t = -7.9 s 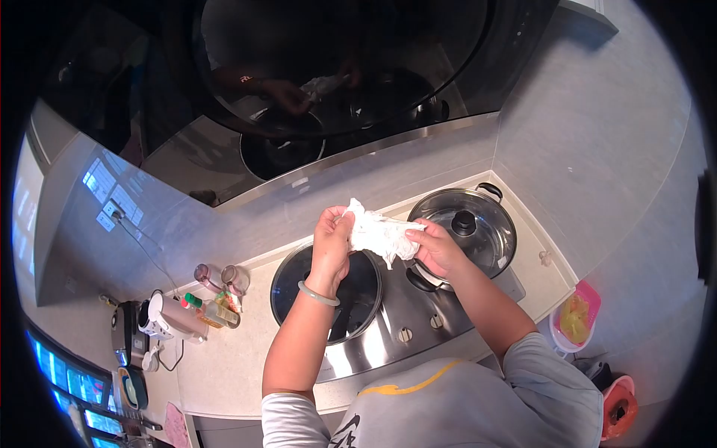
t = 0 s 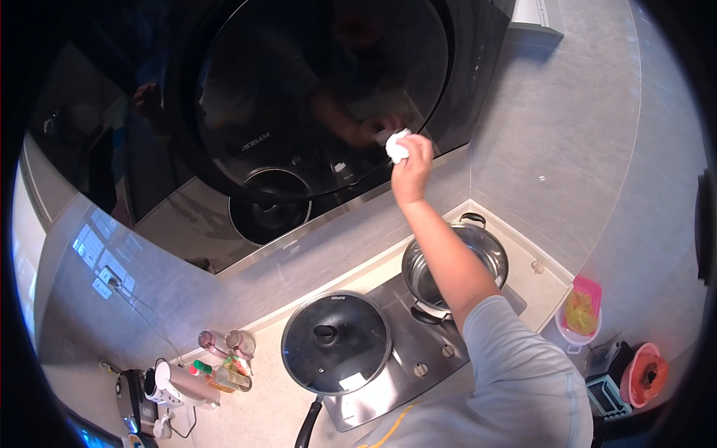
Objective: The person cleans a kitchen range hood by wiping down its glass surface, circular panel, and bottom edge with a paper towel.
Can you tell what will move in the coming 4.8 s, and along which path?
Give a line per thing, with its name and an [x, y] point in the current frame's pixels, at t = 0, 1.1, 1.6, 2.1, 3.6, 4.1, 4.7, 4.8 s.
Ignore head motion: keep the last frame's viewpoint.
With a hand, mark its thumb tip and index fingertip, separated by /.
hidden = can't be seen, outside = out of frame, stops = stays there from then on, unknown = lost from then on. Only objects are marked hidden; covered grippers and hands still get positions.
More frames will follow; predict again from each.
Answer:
white paper towel: hidden hidden hidden [179, 252] [392, 223] [399, 159] [360, 189] [362, 187]

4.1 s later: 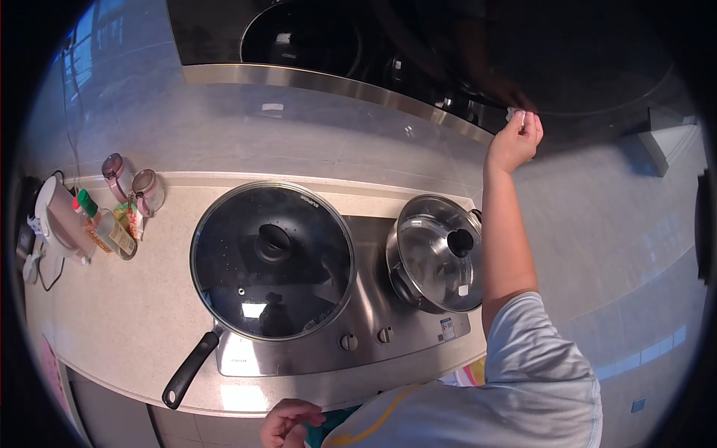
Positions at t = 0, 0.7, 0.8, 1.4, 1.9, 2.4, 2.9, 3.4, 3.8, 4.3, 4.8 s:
white paper towel: [516, 116] [461, 103] [460, 104] [425, 76] [396, 50] outside outside outside [206, 174] hidden hidden
left hand: [297, 425]/[314, 413] [270, 424]/[285, 409] [263, 431]/[277, 417] outside/[221, 437] outside/[206, 440] outside outside unknown
right hand: [515, 112]/[522, 108] [461, 105]/[469, 99] [459, 104]/[469, 100] [424, 77]/[433, 75] [394, 49]/[404, 47] outside outside outside [233, 232]/[217, 160] [414, 322]/[405, 302] [457, 320]/[451, 314]

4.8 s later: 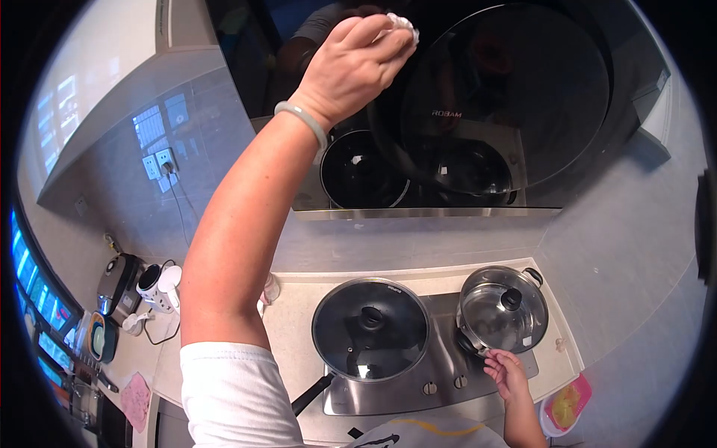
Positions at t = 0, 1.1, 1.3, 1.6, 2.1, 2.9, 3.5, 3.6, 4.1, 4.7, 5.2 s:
white paper towel: [401, 29] [400, 159] [409, 170] [414, 204] [327, 160] [321, 155] [294, 151] [318, 180] [324, 112] [287, 170] [349, 205]
left hand: [385, 55]/[415, 41] [405, 180]/[409, 172] [413, 190]/[417, 179] [417, 225]/[423, 212] [324, 176]/[329, 168] [319, 169]/[325, 161] [296, 166]/[298, 158] [315, 193]/[320, 186] [326, 130]/[335, 120] [297, 185]/[299, 173] [352, 217]/[352, 207]
right hand: [499, 355]/[494, 352] [478, 347]/[473, 345] [479, 351]/[473, 348] [477, 352]/[472, 350] [462, 352]/[456, 349] [466, 354]/[459, 352] [460, 353]/[454, 351] [457, 354]/[451, 353] [458, 356]/[452, 354] [458, 355]/[451, 353] [464, 361]/[458, 359]

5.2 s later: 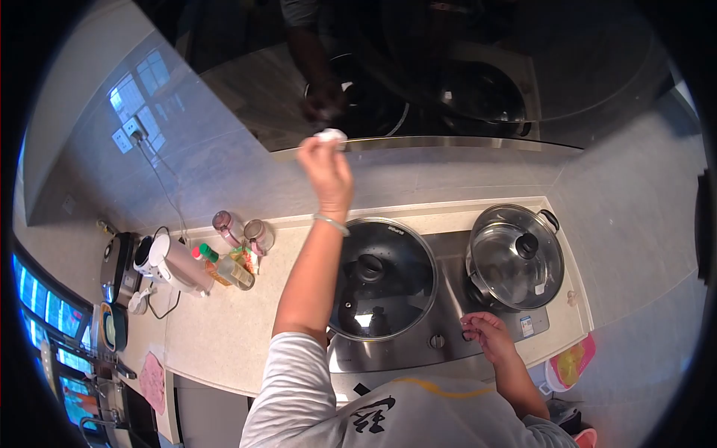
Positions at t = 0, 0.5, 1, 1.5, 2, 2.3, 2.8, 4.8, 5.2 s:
white paper towel: [330, 138] [308, 110] [440, 131] [486, 136] [558, 141] [598, 152] [634, 214] [572, 133] [677, 107]
left hand: [336, 152]/[334, 140] [329, 116]/[316, 109] [448, 133]/[440, 127] [492, 134]/[486, 133] [561, 141]/[558, 139] [598, 160]/[600, 154] [631, 215]/[631, 204] [486, 342]/[486, 333] [489, 333]/[485, 326]
right hand: [474, 320]/[467, 316] [501, 328]/[495, 326] [538, 327]/[533, 325] [563, 322]/[558, 319] [574, 328]/[569, 326] [577, 331]/[573, 330] [624, 276]/[633, 261] [568, 146]/[570, 139] unknown

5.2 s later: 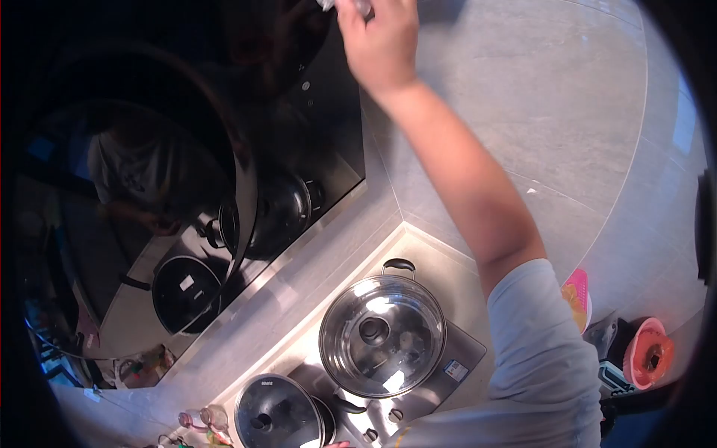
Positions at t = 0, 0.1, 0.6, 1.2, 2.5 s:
white paper towel: [339, 4] [343, 51] [355, 176] [315, 224] [261, 411]
left hand: outside/[341, 446] outside/[344, 447] outside outside outside
right hand: outside [342, 7]/outside [359, 185]/[359, 179] [312, 229]/[317, 220] [272, 416]/[259, 400]

